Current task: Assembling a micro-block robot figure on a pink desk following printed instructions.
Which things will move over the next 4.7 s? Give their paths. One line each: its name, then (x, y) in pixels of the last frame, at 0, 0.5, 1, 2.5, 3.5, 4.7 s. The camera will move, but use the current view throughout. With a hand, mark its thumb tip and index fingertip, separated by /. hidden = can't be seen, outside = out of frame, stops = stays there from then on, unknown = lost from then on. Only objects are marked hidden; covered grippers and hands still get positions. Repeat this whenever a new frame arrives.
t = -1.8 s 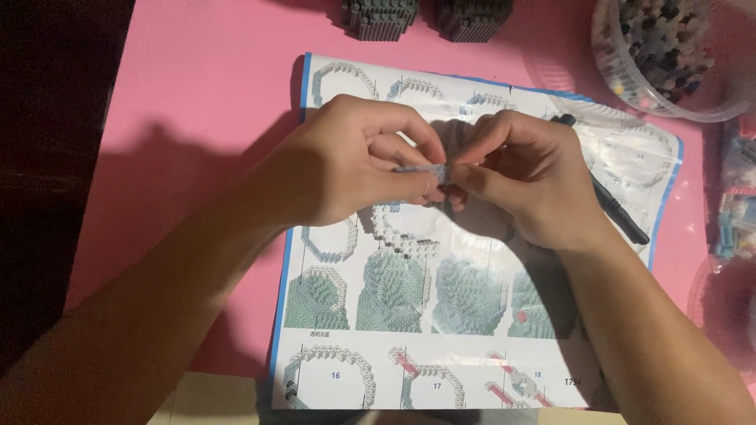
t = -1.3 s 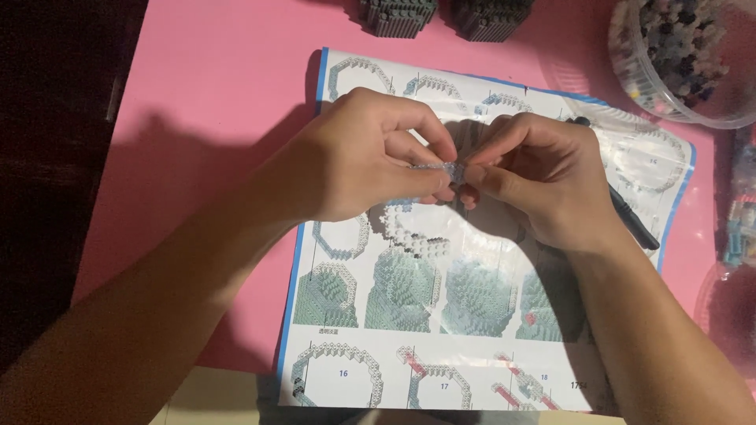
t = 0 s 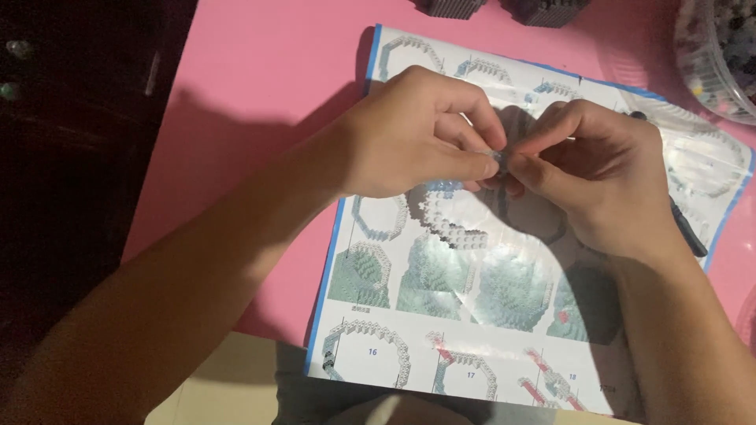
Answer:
curved white and blue micro-block assembly: (433, 204) (430, 202) (418, 213) (426, 204) stops
left hand: (494, 172)/(498, 156) (510, 166)/(496, 155) (500, 173)/(493, 154) (511, 153)/(504, 158) (504, 162)/(506, 158) (500, 162)/(503, 144)
right hand: (508, 158)/(522, 162) (515, 159)/(523, 161) outside/(740, 242) (527, 159)/(532, 140) (522, 157)/(526, 156) (509, 156)/(516, 158)

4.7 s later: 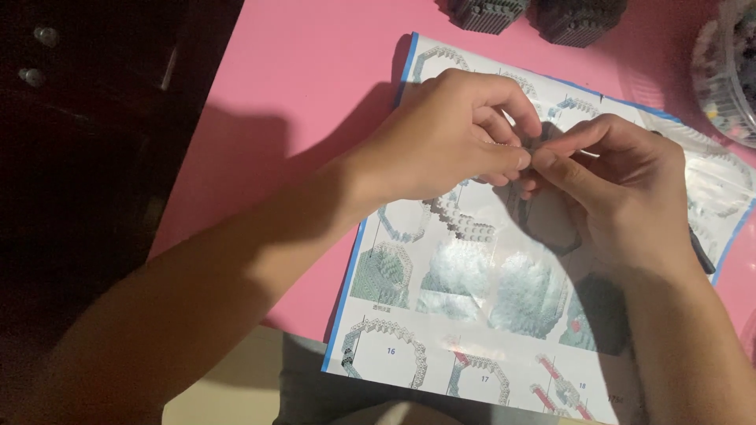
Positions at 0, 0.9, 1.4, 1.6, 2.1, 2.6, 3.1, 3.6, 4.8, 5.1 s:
curved white and blue micro-block assembly: (449, 202) (450, 204) (455, 203) (459, 204) (447, 208) (454, 211) (451, 214) (468, 214) (465, 203) (481, 176)
left hand: (529, 160)/(532, 143) (514, 163)/(507, 132) (560, 155)/(538, 124) (558, 150)/(541, 123) (542, 165)/(507, 125) (548, 160)/(517, 122) (535, 158)/(499, 121) (556, 154)/(526, 170) (554, 132)/(531, 156) (548, 82)/(534, 94)
right hand: (533, 157)/(541, 159) (539, 164)/(549, 161) (558, 152)/(569, 152) (569, 151)/(565, 147) (560, 163)/(560, 159) (556, 163)/(556, 155) (553, 160)/(550, 154) (565, 164)/(564, 148) (603, 161)/(560, 132) (511, 194)/(527, 172)

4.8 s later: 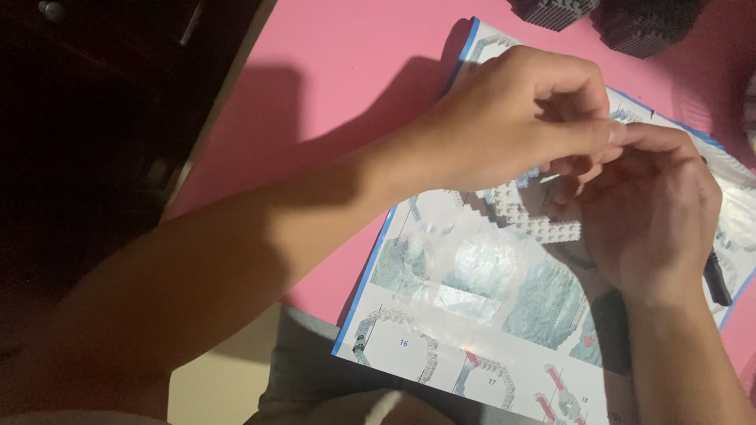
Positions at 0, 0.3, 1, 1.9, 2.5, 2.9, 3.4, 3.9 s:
curved white and blue micro-block assembly: (508, 198) (529, 172) (641, 191) (664, 173) (668, 171) (664, 175) (672, 172) (660, 177)
left hand: (634, 134)/(596, 157) (630, 81)/(609, 92) (564, 171)/(556, 176) (590, 165)/(568, 164) (589, 165)/(561, 162) (584, 165)/(559, 166) (587, 151)/(573, 167) (583, 156)/(573, 168)
right hand: (665, 173)/(614, 139) (552, 196)/(573, 176) (676, 134)/(686, 120) (589, 175)/(577, 165) (589, 166)/(591, 168) (582, 168)/(589, 175) (590, 167)/(596, 168) (587, 171)/(595, 175)

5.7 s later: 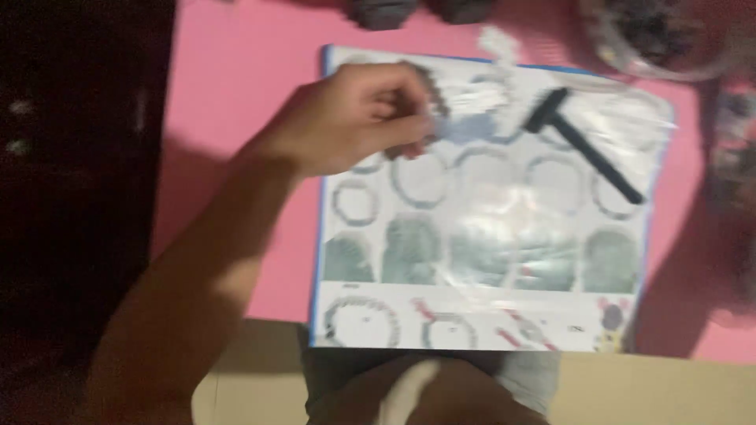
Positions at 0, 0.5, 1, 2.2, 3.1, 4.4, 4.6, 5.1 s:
curved white and blue micro-block assembly: (490, 120) (485, 118) (465, 177) (411, 210) (416, 211) (407, 205) (409, 204) (397, 194)
tiny translucent blue brick: hidden hidden hidden (494, 71) (480, 82) (466, 108) stops
left hand: (434, 131)/(428, 131) (428, 119)/(404, 118) (430, 135)/(418, 123) (433, 147)/(421, 153) (440, 148)/(425, 147) (440, 142)/(433, 155) (443, 137)/(432, 153) (441, 132)/(436, 143)

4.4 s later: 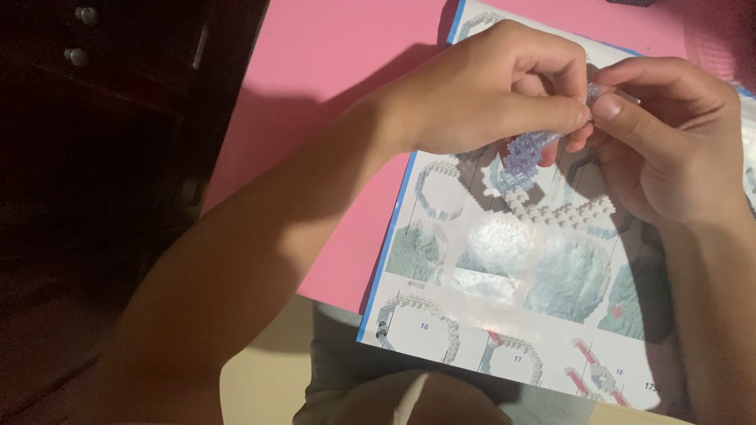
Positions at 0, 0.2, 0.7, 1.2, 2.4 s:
curved white and blue micro-block assembly: (514, 188) (517, 187) (506, 172) (491, 150) (488, 152)
left hand: (585, 118)/(568, 134) (591, 114)/(566, 131) (593, 105)/(576, 119) (578, 92)/(567, 121) (582, 96)/(572, 110)

